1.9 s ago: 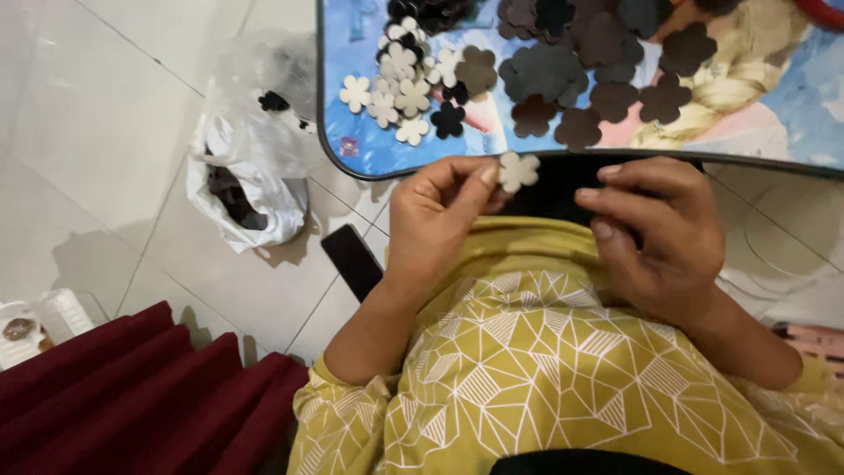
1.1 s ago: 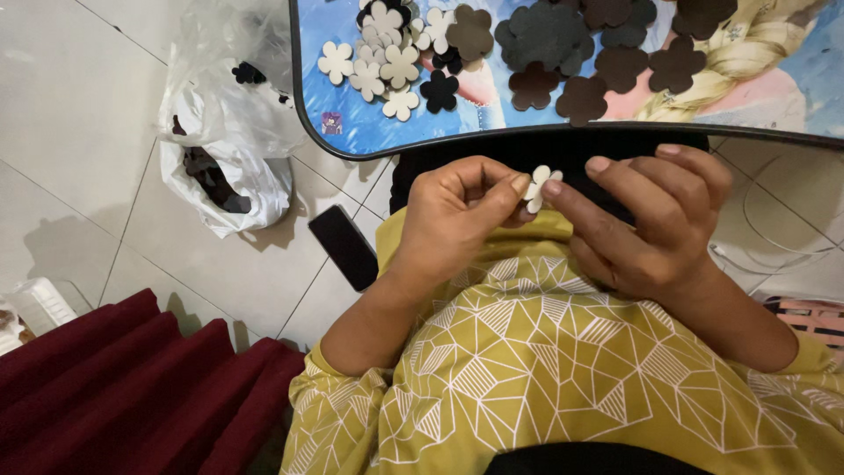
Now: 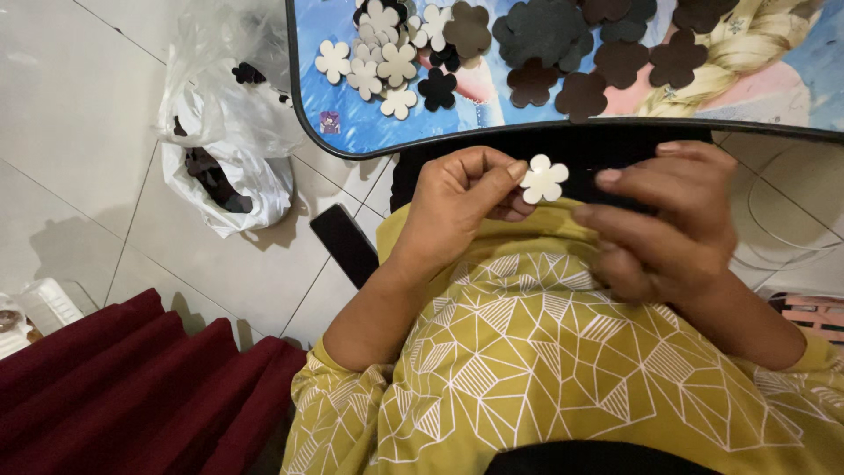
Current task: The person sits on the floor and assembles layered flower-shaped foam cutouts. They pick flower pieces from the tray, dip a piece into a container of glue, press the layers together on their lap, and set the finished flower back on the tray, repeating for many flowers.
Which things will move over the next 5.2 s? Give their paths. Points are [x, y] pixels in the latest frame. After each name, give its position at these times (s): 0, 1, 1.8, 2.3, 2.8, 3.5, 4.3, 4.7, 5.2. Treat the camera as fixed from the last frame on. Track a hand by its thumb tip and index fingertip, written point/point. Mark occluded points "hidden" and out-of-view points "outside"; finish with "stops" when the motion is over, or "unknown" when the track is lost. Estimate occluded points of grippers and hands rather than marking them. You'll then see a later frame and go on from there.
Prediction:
small black-and-white flower cutout: [543, 179] [645, 130] [582, 210] [570, 217] [569, 218] [569, 216] [563, 204] [556, 201] [553, 203]
brown flower cutout: [531, 83] [536, 86] [561, 206] [569, 207] [568, 210] [568, 207] [563, 199] [556, 198] [554, 200]
left hand: [514, 166]/[526, 176] [523, 88]/[513, 69] [540, 207]/[562, 167] [541, 212]/[561, 160] [536, 214]/[559, 157] [549, 205]/[559, 151] [550, 207]/[543, 142] [557, 210]/[548, 141] [553, 213]/[542, 142]
right hand: [601, 218]/[582, 201] [679, 138]/[757, 69] [611, 203]/[628, 123] [596, 210]/[606, 124] [596, 211]/[605, 126] [593, 211]/[609, 120] [603, 202]/[618, 115] [589, 210]/[605, 121] [590, 209]/[604, 119]

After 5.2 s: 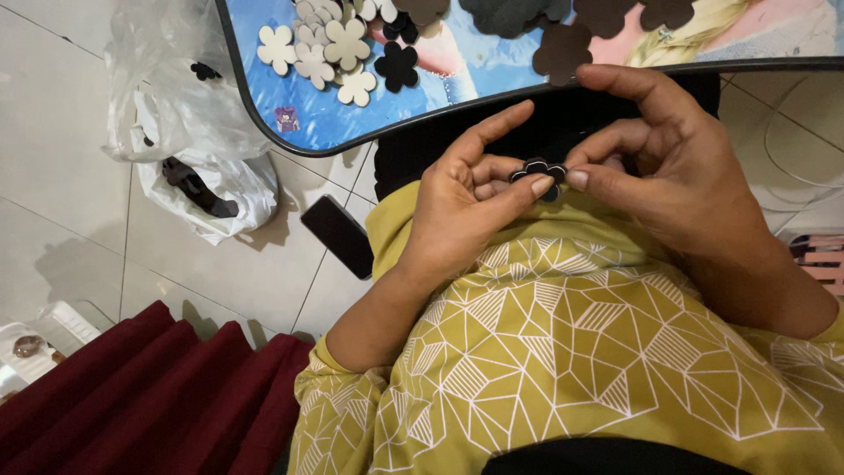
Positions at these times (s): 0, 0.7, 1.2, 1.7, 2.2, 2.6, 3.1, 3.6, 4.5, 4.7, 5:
small black-and-white flower cutout: [538, 178] [549, 183] [552, 169] [562, 174] outside hidden hidden hidden hidden hidden hidden
brown flower cutout: [538, 174] [549, 179] [552, 164] [562, 174] outside hidden hidden hidden hidden hidden hidden
left hand: [538, 189]/[521, 110] [540, 178]/[525, 107] [549, 190]/[531, 111] [566, 198]/[556, 123] outside outside outside [376, 15]/outside [346, 47]/[310, 12] [365, 49]/[345, 24] [367, 48]/[352, 43]
right hand: [578, 181]/[586, 78] [573, 183]/[588, 79] [585, 171]/[594, 70] [580, 177]/[576, 87] [618, 134]/[630, 21] [706, 43]/outside outside outside unknown

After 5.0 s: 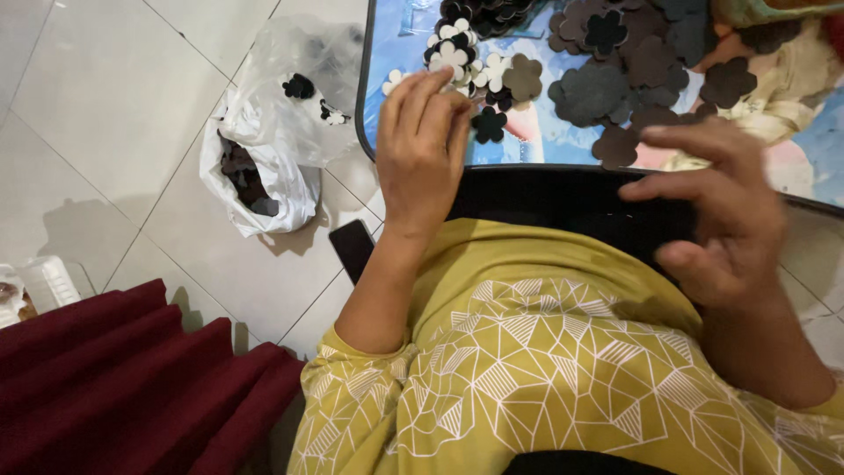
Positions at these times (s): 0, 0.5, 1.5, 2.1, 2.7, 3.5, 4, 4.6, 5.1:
small black-and-white flower cutout: hidden [572, 210] [570, 212] [571, 214] [580, 239] [618, 219] [600, 254] [579, 266] [576, 264]
brown flower cutout with tan back: [522, 77] [522, 77] [522, 77] [522, 77] [522, 77] [546, 136] [565, 253] [573, 261] [570, 260]
left hand: [466, 108]/[459, 102] [553, 215]/[547, 154] [548, 212]/[536, 150] [553, 212]/[541, 154] [563, 229]/[562, 192] [534, 148]/[537, 133] [558, 241]/[581, 240] [554, 247]/[579, 247] [543, 241]/[573, 248]
right hand: [660, 246]/[643, 189] [625, 227]/[605, 210] [601, 239]/[581, 213] [604, 237]/[595, 208] [608, 242]/[629, 200] [644, 228]/[676, 182] [624, 252]/[634, 189] [601, 264]/[611, 197] [600, 263]/[611, 194]

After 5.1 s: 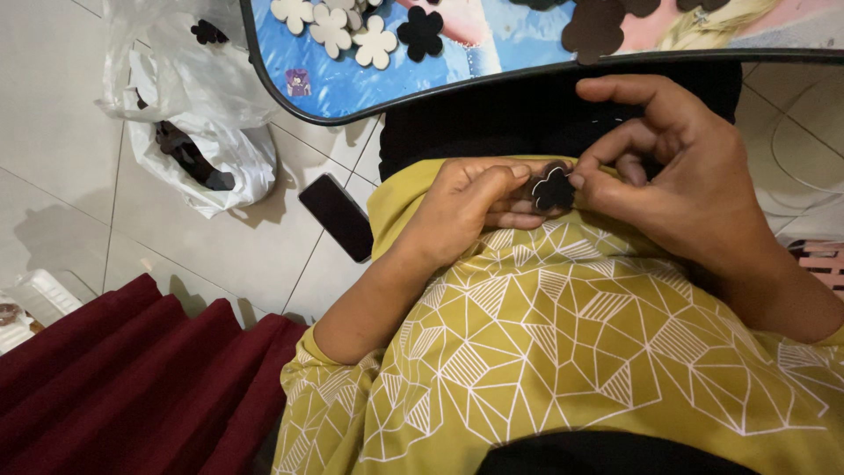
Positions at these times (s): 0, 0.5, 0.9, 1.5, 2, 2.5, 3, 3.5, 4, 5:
small black-and-white flower cutout: [553, 189] [553, 191] [552, 184] [550, 187] [548, 178] [548, 174] [548, 172] [570, 136] [569, 144] [572, 128]
brown flower cutout with tan back: [549, 183] [549, 184] [552, 177] [550, 180] [548, 174] [548, 170] [548, 167] [568, 130] [569, 141] [572, 123]
left hand: [515, 166]/[553, 167] [521, 166]/[552, 170] [549, 197]/[564, 173] [545, 188]/[559, 171] [539, 176]/[553, 163] [541, 176]/[556, 154] [550, 190]/[555, 136] [541, 147]/[536, 88] [559, 165]/[544, 83] [548, 148]/[493, 42]
right hand: [581, 183]/[587, 94] [575, 183]/[587, 94] [575, 180]/[586, 91] [573, 180]/[584, 91] [599, 160]/[615, 73] [572, 173]/[581, 85] [578, 169]/[584, 82] [589, 162]/[603, 54] [591, 161]/[626, 37] [593, 131]/[625, 35]

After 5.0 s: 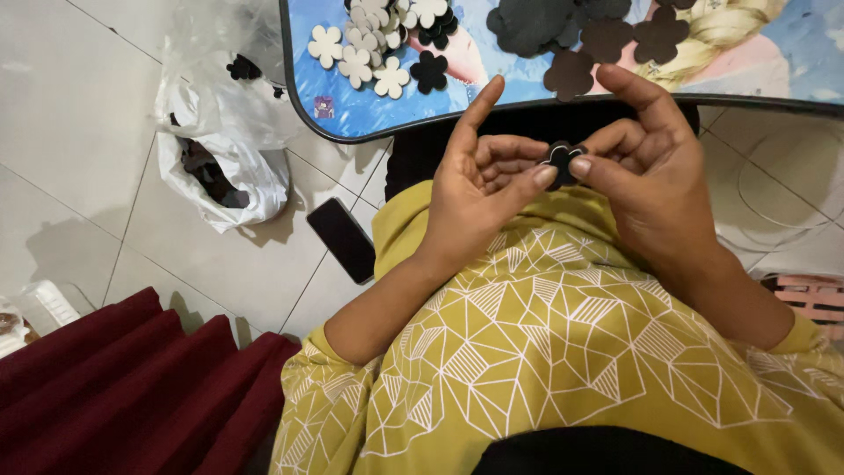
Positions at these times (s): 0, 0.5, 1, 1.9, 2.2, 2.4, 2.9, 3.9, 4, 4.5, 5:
small black-and-white flower cutout: [563, 162] [556, 157] [485, 38] outside [595, 29] [638, 54] [672, 63] [791, 74] [799, 61] outside outside
brown flower cutout with tan back: [563, 158] [556, 154] [485, 38] outside [595, 29] [638, 54] [673, 60] [791, 74] [799, 59] outside outside
left hand: [542, 179]/[494, 88] [541, 165]/[512, 85] [471, 52]/outside outside [574, 19]/outside [618, 50]/outside [664, 89]/[644, 1] [797, 92]/[814, 9] [794, 75]/outside outside outside
right hand: [581, 166]/[607, 87] [558, 185]/[612, 67] [591, 194]/[709, 31] [689, 99]/outside [625, 98]/outside [625, 83]/outside [671, 88]/outside [811, 76]/outside [799, 88]/outside [705, 59]/outside [641, 83]/outside

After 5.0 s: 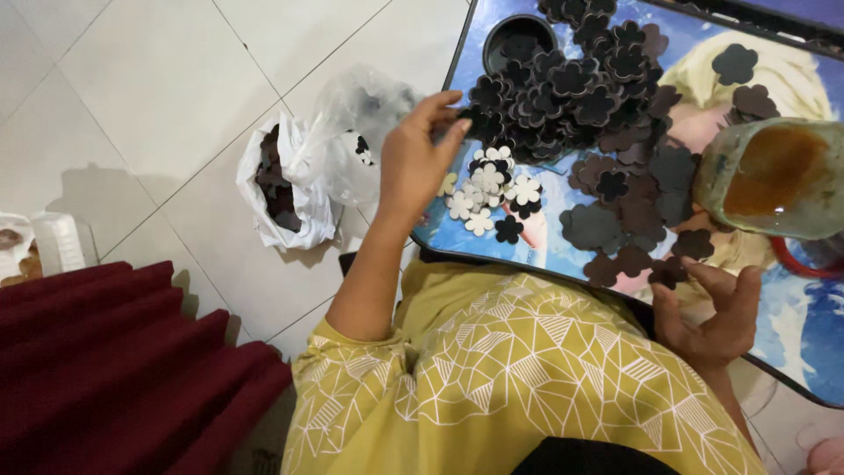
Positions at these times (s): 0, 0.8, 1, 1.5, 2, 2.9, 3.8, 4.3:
layered black and brown flower: [611, 186] [611, 186] [611, 186] [611, 186] [610, 198] [584, 225] [574, 227] [577, 217]
left hand: [466, 127]/[456, 99] [492, 141]/[498, 87] [466, 131]/[475, 104] [572, 216]/[583, 191] [599, 210]/[605, 180] [567, 237]/[563, 185] [554, 234]/[556, 184] [559, 223]/[563, 183]
right hand: [659, 287]/[759, 267] [664, 299]/[754, 285] [663, 296]/[749, 285] [745, 311]/[789, 294] [729, 324]/[788, 317] [599, 231]/[643, 167] [590, 232]/[636, 169] [585, 231]/[657, 176]

